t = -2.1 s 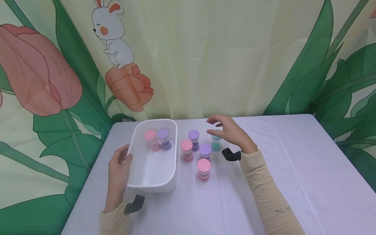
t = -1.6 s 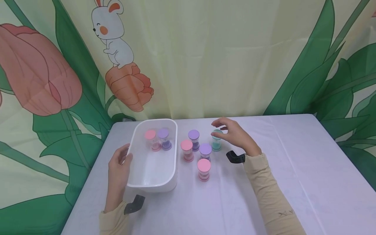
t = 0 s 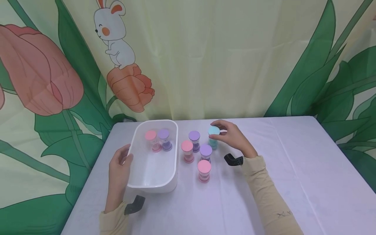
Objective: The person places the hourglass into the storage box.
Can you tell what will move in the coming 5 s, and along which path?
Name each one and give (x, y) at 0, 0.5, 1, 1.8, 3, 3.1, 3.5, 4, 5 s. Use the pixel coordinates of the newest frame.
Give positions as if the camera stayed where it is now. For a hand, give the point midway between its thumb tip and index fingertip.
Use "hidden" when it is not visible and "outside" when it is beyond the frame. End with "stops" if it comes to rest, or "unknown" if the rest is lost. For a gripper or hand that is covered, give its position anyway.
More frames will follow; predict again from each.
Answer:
teal hourglass: (213, 138) (211, 129) (207, 125) (198, 121) (183, 121) (181, 120) (173, 122) (163, 126) (152, 136)
right hand: (213, 132) (210, 125) (206, 121) (196, 117) (180, 117) (179, 117) (169, 119) (159, 122) (146, 133)

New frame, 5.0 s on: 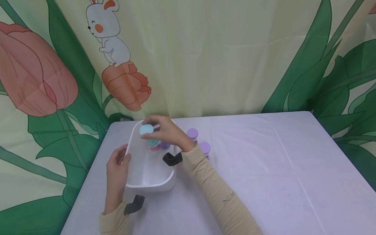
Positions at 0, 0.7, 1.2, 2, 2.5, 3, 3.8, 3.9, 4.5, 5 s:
teal hourglass: (150, 135) (148, 140) (147, 144) (148, 147) (148, 151) stops
right hand: (143, 133) (141, 137) (140, 141) (139, 147) (142, 149) (143, 147) (144, 142) (145, 142) (155, 140) (162, 140)

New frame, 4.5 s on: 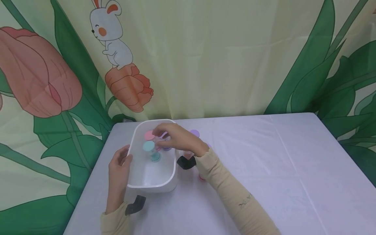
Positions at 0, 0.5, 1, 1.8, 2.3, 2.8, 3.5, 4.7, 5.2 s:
purple hourglass: (205, 153) (205, 153) (205, 153) (205, 153) (205, 153) (205, 153) (205, 153) (203, 148) (202, 145)
right hand: (155, 141) (163, 141) (173, 140) (189, 142) (196, 146) (202, 149) (203, 152) (200, 146) (200, 143)

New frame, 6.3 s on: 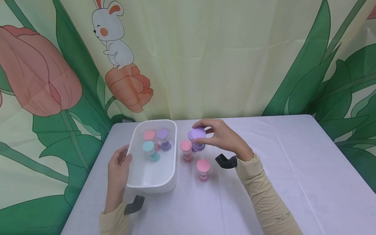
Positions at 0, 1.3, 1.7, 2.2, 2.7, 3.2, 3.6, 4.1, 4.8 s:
purple hourglass: (199, 139) (184, 133) (181, 132) (177, 131) (170, 131) (162, 133) (159, 137) (158, 139) (158, 141)
right hand: (196, 137) (179, 131) (176, 131) (173, 129) (165, 129) (156, 131) (152, 135) (150, 136) (151, 139)

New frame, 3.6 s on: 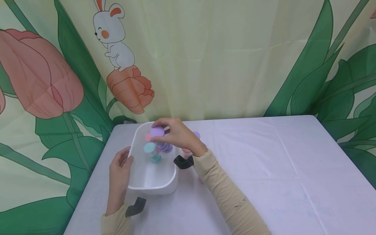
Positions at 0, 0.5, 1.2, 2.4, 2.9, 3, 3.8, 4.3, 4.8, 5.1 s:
purple hourglass: (160, 138) (159, 141) (159, 143) (161, 146) (162, 147) (162, 147) (163, 151) stops
right hand: (153, 136) (152, 138) (152, 141) (154, 143) (155, 145) (155, 146) (158, 148) (158, 145) (162, 142) (166, 139)

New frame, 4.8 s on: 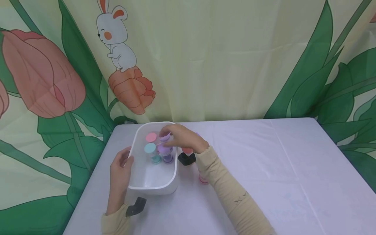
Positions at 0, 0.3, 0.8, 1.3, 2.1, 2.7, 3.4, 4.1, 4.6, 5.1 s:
purple hourglass: (194, 142) (194, 142) (194, 142) (194, 142) (194, 142) (194, 143) (194, 142) (193, 136) (192, 130) (189, 126)
right hand: (163, 142) (167, 139) (174, 136) (184, 135) (192, 138) (193, 140) (193, 139) (193, 134) (191, 127) (188, 122)

